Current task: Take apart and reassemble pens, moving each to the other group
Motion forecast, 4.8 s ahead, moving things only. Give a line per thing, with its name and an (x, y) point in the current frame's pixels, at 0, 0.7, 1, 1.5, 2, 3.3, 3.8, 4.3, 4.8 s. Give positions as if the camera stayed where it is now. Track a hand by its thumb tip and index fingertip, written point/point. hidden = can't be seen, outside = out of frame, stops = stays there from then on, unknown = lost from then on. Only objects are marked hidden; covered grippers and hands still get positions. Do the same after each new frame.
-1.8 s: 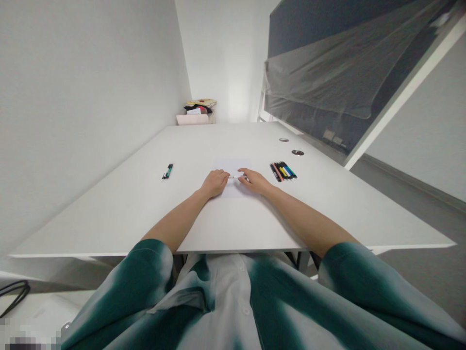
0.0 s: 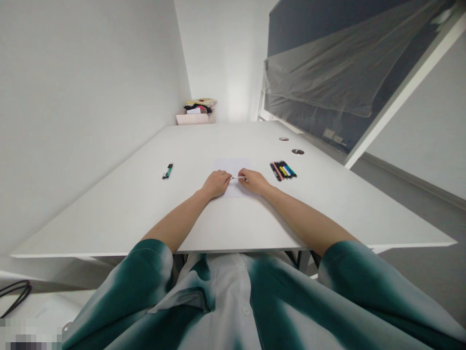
white pen: (235, 177) (236, 177) (236, 177) (238, 177) (243, 178) (241, 178) (246, 177) (248, 176) (254, 173)
left hand: (230, 180)/(231, 179) (229, 178)/(232, 176) (231, 179)/(232, 177) (228, 178)/(229, 178) (228, 179)/(229, 178) (229, 180)/(229, 181) (222, 180)/(226, 179) (227, 183)/(231, 182) (214, 173)/(220, 172)
right hand: (240, 180)/(237, 177) (239, 180)/(236, 177) (240, 180)/(236, 177) (240, 180)/(236, 177) (242, 180)/(238, 177) (238, 181)/(235, 179) (244, 180)/(243, 180) (244, 176)/(243, 177) (252, 171)/(249, 172)

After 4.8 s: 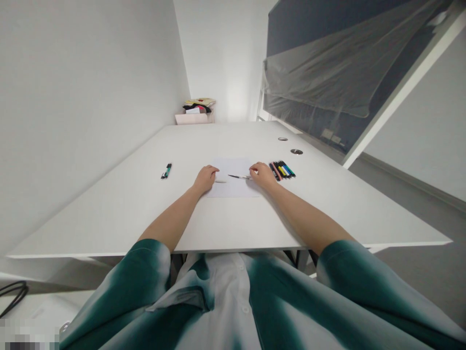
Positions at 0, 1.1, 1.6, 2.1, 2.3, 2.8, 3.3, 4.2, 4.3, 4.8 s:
white pen: (253, 173) (248, 178) (248, 179) (250, 175) (244, 175) (242, 177) stops
left hand: (213, 173)/(220, 172) (206, 176)/(211, 174) (206, 176)/(210, 174) (220, 178)/(222, 174) (220, 179)/(222, 176) (220, 180)/(222, 175) (219, 178)/(220, 178) (227, 181)/(229, 179) stops
right hand: (251, 171)/(248, 172) (255, 173)/(251, 174) (254, 174)/(251, 175) (247, 175)/(244, 175) (243, 178)/(241, 178) (242, 180)/(241, 180) (243, 179)/(241, 181) (238, 180)/(236, 182) (237, 181)/(236, 182) (241, 181)/(234, 177)

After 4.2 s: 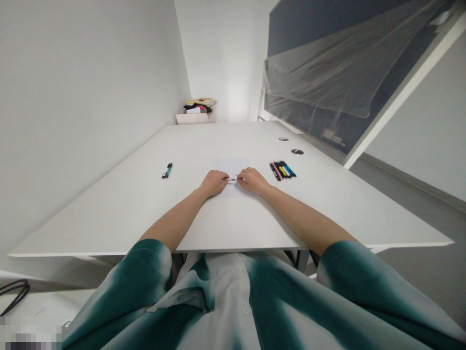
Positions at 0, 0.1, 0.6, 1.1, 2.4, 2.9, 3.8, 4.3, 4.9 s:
black ink refill: (232, 180) (232, 180) (230, 179) (228, 178) (222, 175) (222, 175) (224, 175) (226, 175) (230, 176)
left hand: (227, 181)/(229, 180) (228, 182)/(230, 180) (226, 181)/(228, 179) (223, 179)/(224, 178) (217, 176)/(219, 175) (218, 177)/(219, 176) (220, 177)/(223, 175) (221, 177)/(223, 175) (225, 179)/(227, 177)
right hand: (238, 181)/(237, 182) (237, 181)/(236, 182) (241, 181)/(235, 177) (248, 176)/(241, 172) (245, 176)/(241, 176) (245, 176)/(241, 176) (244, 175)/(240, 175) (245, 174)/(240, 174) (241, 180)/(238, 176)

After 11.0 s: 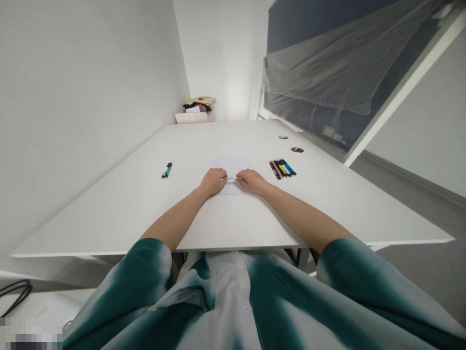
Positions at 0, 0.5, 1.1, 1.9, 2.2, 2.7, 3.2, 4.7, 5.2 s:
white pen: (233, 177) (234, 179) (234, 179) (235, 175) (238, 173) (239, 170) (237, 171) (257, 167) (257, 166)
right hand: (236, 180)/(236, 180) (238, 181)/(236, 177) (238, 181)/(236, 179) (239, 177)/(238, 174) (244, 173)/(243, 170) (252, 163)/(245, 164) (250, 164)/(246, 164) (247, 173)/(248, 175) (249, 171)/(249, 172)

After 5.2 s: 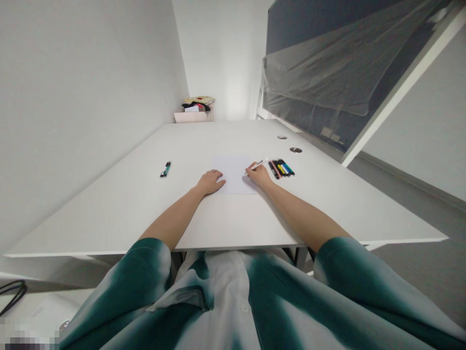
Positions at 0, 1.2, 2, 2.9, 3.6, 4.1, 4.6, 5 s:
white pen: (256, 166) (237, 169) (237, 170) (228, 178) (262, 164) (267, 165) (267, 165) hidden
left hand: (224, 181)/(222, 177) (224, 176)/(225, 176) (222, 174)/(224, 174) (222, 176)/(225, 175) (220, 175)/(219, 164) (221, 176)/(221, 167) stops
right hand: (248, 171)/(248, 172) (250, 162)/(243, 164) (248, 162)/(243, 167) (238, 186)/(231, 182) (263, 170)/(260, 170) (269, 170)/(266, 171) (271, 170)/(269, 168) (267, 165)/(267, 165)

